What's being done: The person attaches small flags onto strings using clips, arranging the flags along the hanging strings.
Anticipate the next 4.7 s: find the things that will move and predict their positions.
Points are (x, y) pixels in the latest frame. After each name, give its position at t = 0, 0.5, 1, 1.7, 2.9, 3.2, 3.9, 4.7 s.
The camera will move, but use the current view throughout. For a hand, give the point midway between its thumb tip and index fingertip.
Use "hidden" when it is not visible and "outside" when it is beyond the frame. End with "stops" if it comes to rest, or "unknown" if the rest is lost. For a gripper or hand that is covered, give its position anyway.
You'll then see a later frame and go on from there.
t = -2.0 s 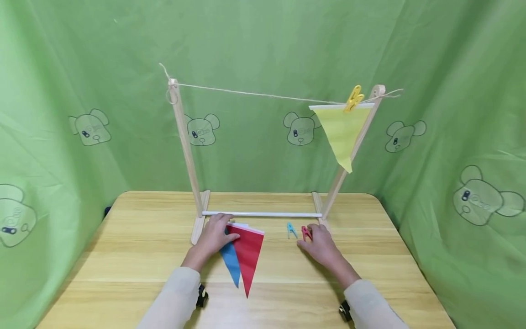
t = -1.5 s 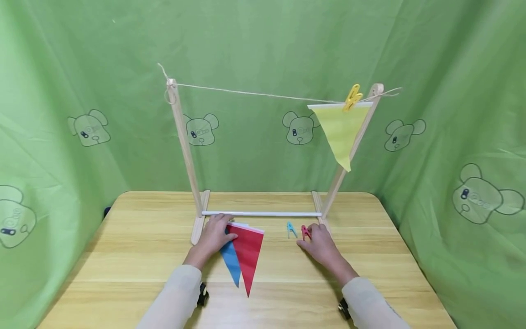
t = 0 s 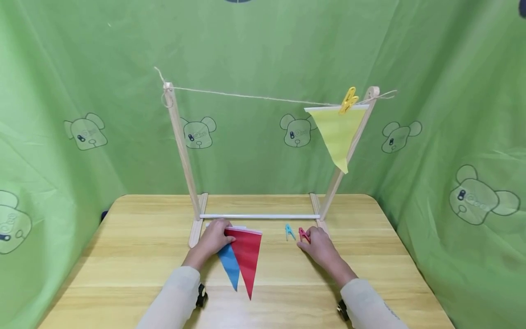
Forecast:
right hand: (314, 239) (315, 240) (315, 240) (316, 240) (320, 238) (320, 237) (319, 234) (321, 229)

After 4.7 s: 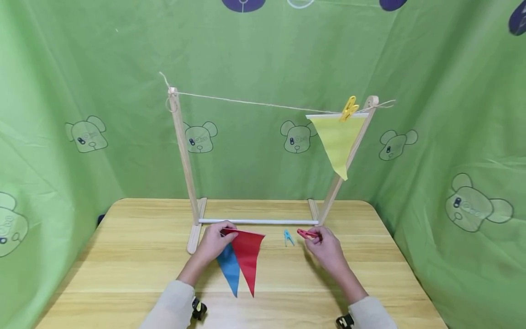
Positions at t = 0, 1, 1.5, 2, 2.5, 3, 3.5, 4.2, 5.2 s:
red triangular flag: (247, 253) (248, 246) (248, 243) (248, 239) (248, 232) (247, 225) (248, 219) (251, 213) (256, 200)
red clothespin: (307, 235) (308, 224) (307, 221) (307, 217) (306, 214) (305, 210) (302, 205) (301, 194) (303, 180)
left hand: (251, 231) (252, 225) (252, 223) (254, 220) (253, 215) (251, 210) (254, 203) (257, 198) (258, 183)
right hand: (320, 235) (321, 224) (320, 221) (320, 217) (319, 212) (319, 209) (317, 205) (316, 195) (318, 180)

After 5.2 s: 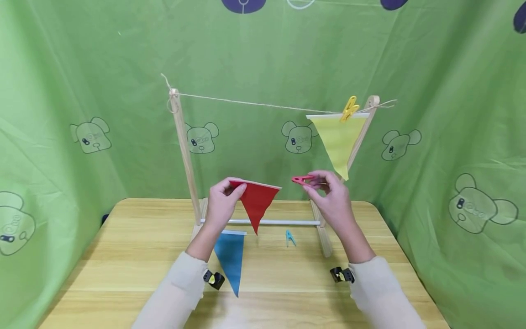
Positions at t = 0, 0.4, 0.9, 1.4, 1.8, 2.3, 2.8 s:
red triangular flag: (256, 200) (260, 195) (260, 188) (262, 182) (265, 178) (267, 171) (270, 166)
red clothespin: (303, 180) (301, 175) (301, 166) (301, 158) (300, 151) (300, 142) (303, 130)
left hand: (259, 183) (261, 178) (262, 171) (264, 164) (266, 159) (269, 153) (270, 146)
right hand: (318, 180) (318, 176) (319, 168) (319, 159) (318, 152) (318, 142) (320, 131)

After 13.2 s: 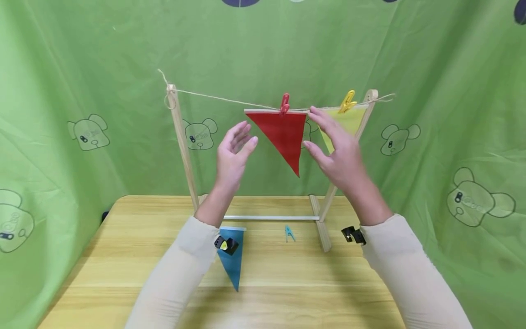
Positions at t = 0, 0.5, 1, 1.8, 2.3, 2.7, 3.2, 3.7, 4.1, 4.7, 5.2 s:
left hand: (265, 130) (262, 141) (258, 156) (253, 177) (252, 189) (251, 198) (248, 206) (243, 214) (238, 218) (234, 221) (231, 223)
right hand: (318, 129) (319, 149) (320, 167) (316, 188) (314, 199) (311, 208) (306, 217) (303, 224) (301, 229) (300, 232) (300, 234)

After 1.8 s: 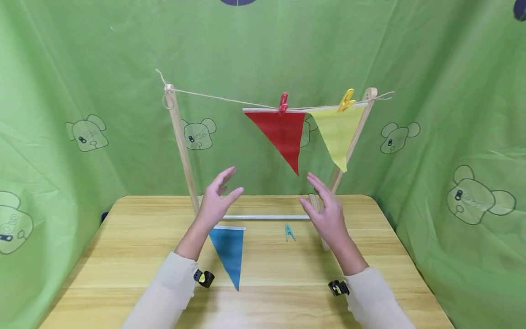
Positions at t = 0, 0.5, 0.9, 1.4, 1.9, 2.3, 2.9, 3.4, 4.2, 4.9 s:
left hand: (252, 177) (251, 189) (251, 197) (247, 206) (243, 214) (238, 217) (234, 220) (230, 223) (232, 227) (235, 229)
right hand: (316, 188) (313, 198) (311, 207) (306, 216) (303, 224) (301, 228) (300, 232) stops

